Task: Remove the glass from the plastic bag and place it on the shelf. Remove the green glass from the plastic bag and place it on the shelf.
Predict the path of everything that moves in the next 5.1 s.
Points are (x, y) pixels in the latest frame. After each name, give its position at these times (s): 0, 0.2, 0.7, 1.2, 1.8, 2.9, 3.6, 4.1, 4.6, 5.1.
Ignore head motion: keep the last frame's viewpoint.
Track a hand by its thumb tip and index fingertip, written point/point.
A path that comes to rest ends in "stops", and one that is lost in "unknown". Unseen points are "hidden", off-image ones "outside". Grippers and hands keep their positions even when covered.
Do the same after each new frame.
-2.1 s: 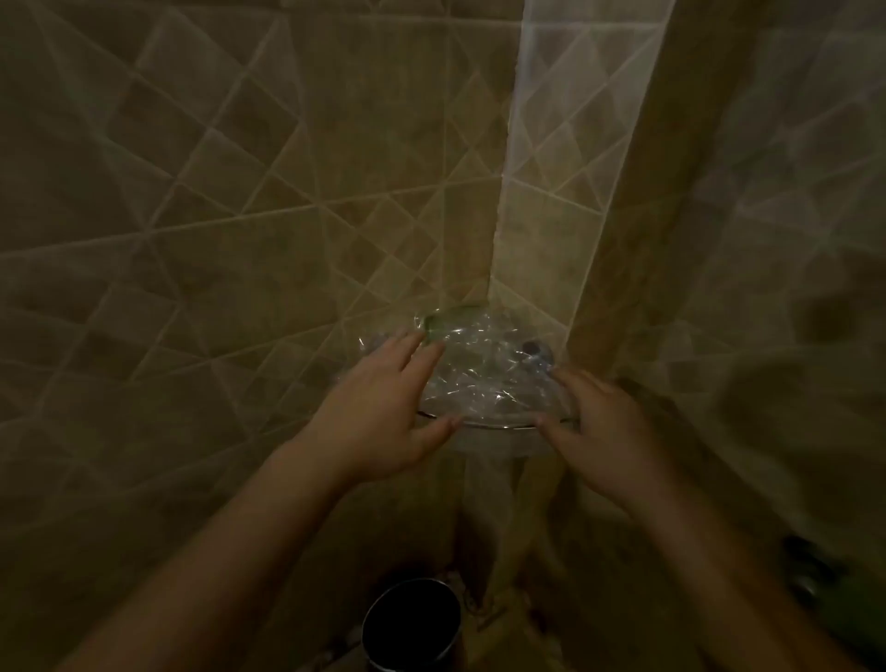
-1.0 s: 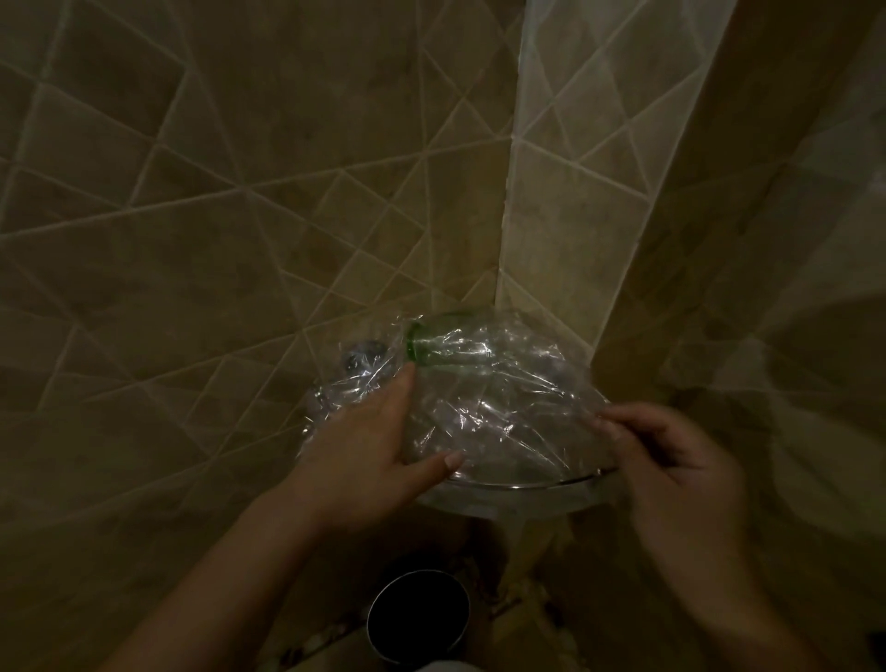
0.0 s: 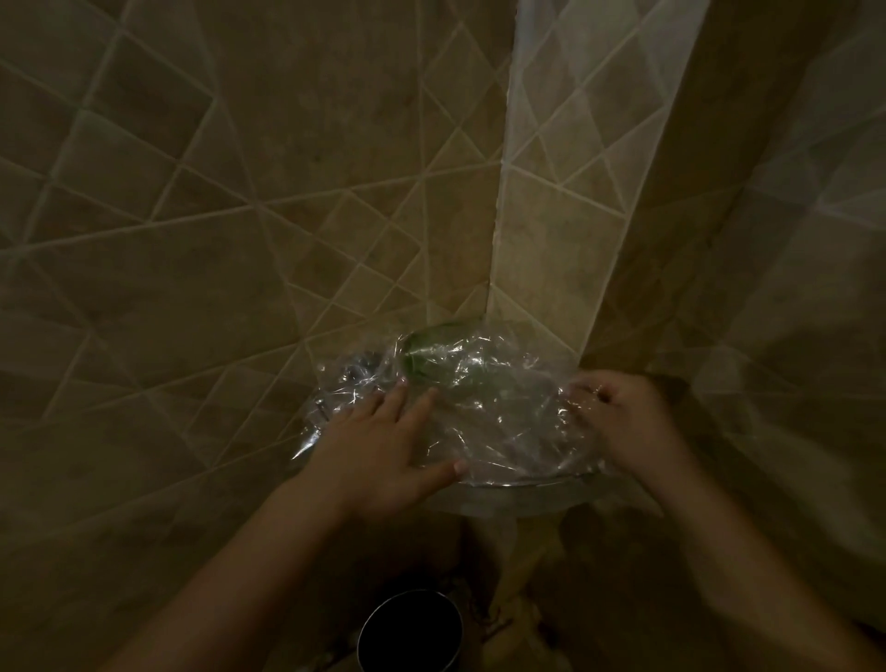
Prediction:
clear plastic bag: (450, 409) (452, 411) (402, 414) (402, 414) (472, 409) (451, 421) (435, 421) (446, 428) (434, 439) (446, 447)
clear drinking glass: (533, 420) (622, 408) (581, 414) (501, 264) (484, 288) (487, 329) stops
green drinking glass: (446, 355) (446, 355) (446, 355) (446, 355) (446, 355) (446, 355) (485, 424) (628, 316) (420, 354) (435, 364)
left hand: (464, 466)/(435, 382) (462, 461)/(438, 385) (624, 533)/(596, 340) (512, 320)/(480, 219) (487, 379)/(480, 356) (427, 406)/(424, 362) (442, 445)/(440, 412) (442, 451)/(451, 414) (452, 505)/(432, 410) (395, 479)/(411, 465)
right hand: (560, 388)/(548, 395) (645, 368)/(638, 393) (583, 375)/(567, 388) (486, 306)/(501, 173) (460, 296)/(501, 258) (591, 353)/(574, 332) (521, 400)/(501, 377) (650, 251)/(643, 220) (416, 309)/(409, 314) (428, 325)/(424, 322)

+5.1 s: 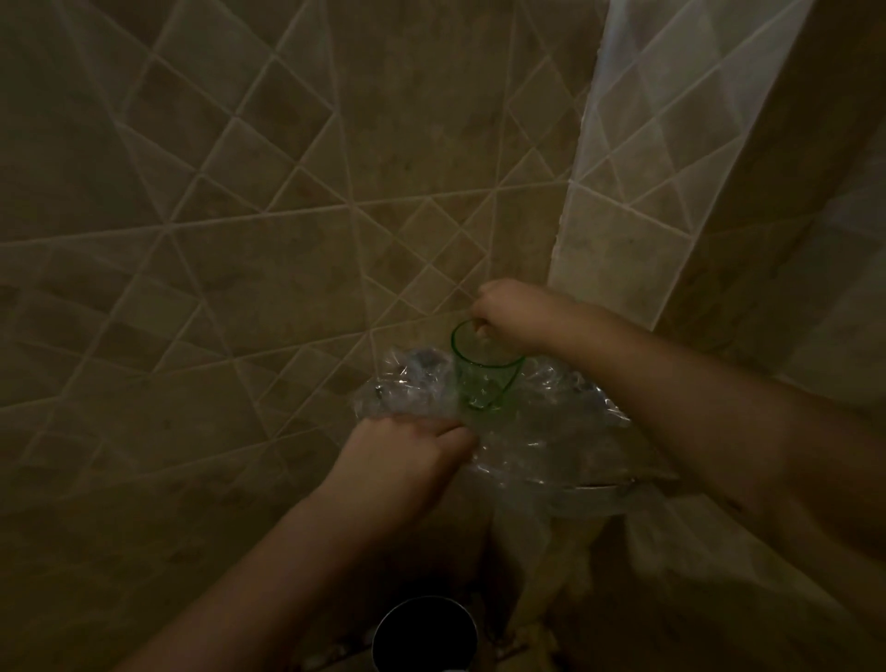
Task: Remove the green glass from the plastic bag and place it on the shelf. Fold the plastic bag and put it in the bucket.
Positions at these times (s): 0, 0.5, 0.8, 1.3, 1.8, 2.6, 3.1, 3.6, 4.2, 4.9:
clear plastic bag: (498, 436) (540, 453) (517, 494) (414, 382) (445, 416) (465, 428) (359, 587) outside outside (402, 599)
green drinking glass: (487, 364) (477, 347) stops
left hand: (446, 463)/(462, 452) (426, 489)/(440, 479) (393, 536)/(416, 535) (306, 412)/(333, 403) (346, 433)/(367, 420) (372, 437)/(386, 398) (286, 506)/(292, 466) (324, 539)/(343, 535) (312, 488)/(315, 472) (322, 571)/(325, 569)
right hand: (483, 328)/(479, 325) (486, 322)/(493, 323) (493, 316)/(501, 277) (513, 369)/(527, 297) (495, 348)/(503, 313) (624, 440)/(569, 430) (484, 578)/(469, 575) (462, 664)/(447, 643) outside/(522, 634) (532, 608)/(542, 574)

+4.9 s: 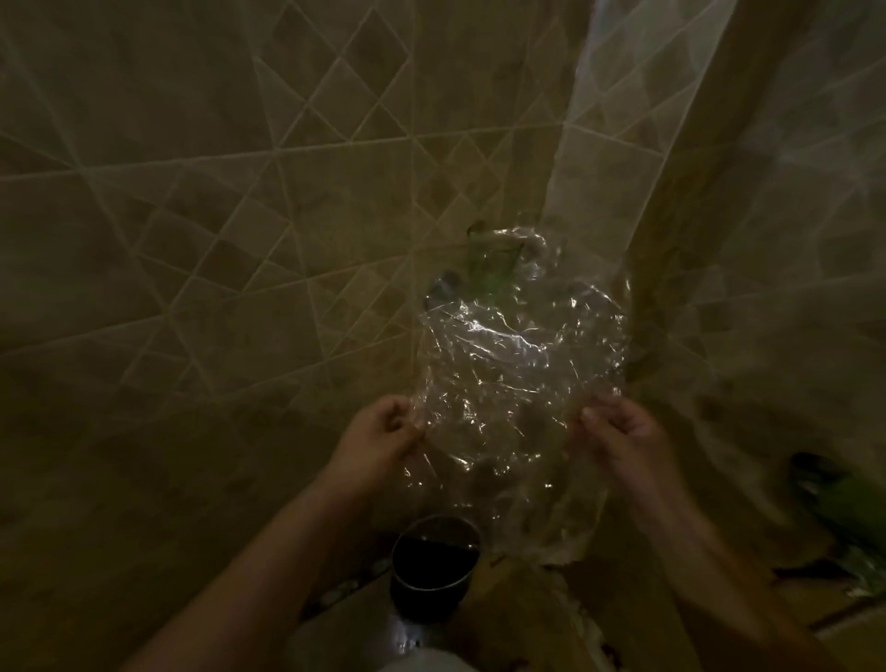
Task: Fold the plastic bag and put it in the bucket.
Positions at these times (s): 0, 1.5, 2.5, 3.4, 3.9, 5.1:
clear plastic bag: (515, 395) (508, 435) (458, 466) (435, 453) (438, 497) (443, 498)
left hand: (421, 423)/(426, 418) (416, 426)/(416, 450) (338, 427)/(347, 410) (377, 451)/(353, 406) (376, 465)/(383, 463) (447, 519)/(429, 532)
right hand: (580, 414)/(582, 395) (580, 474)/(567, 466) (577, 445)/(580, 425) (502, 433)/(488, 426) (499, 460)/(496, 469) (496, 511)/(495, 514)

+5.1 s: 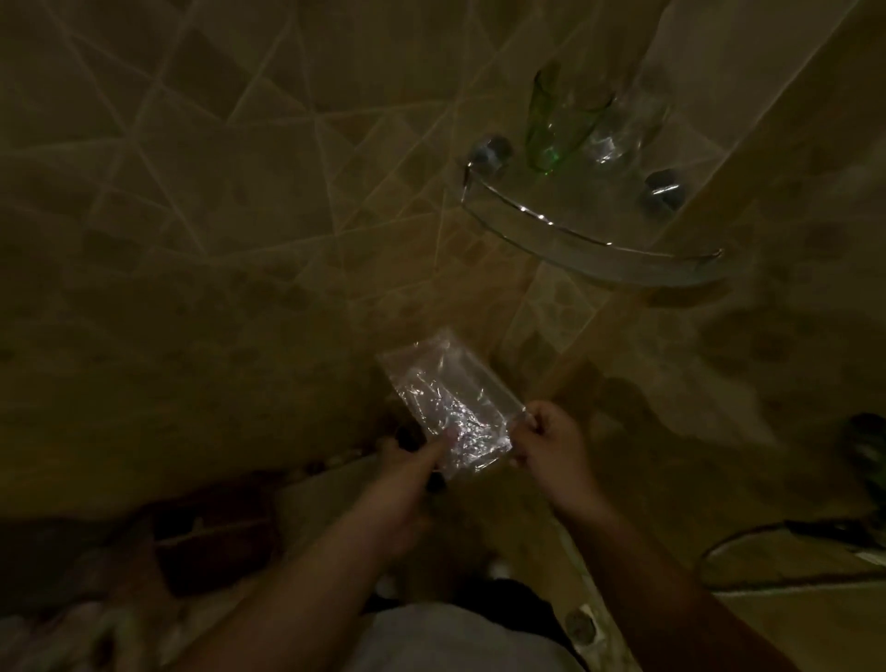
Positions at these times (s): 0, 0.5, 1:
clear plastic bag: (457, 405) (443, 437) (446, 459)
left hand: (460, 429)/(436, 434) (439, 477)/(439, 474) (432, 469)/(432, 469)
right hand: (512, 426)/(512, 430) (482, 462)/(478, 463) (467, 457)/(469, 461)

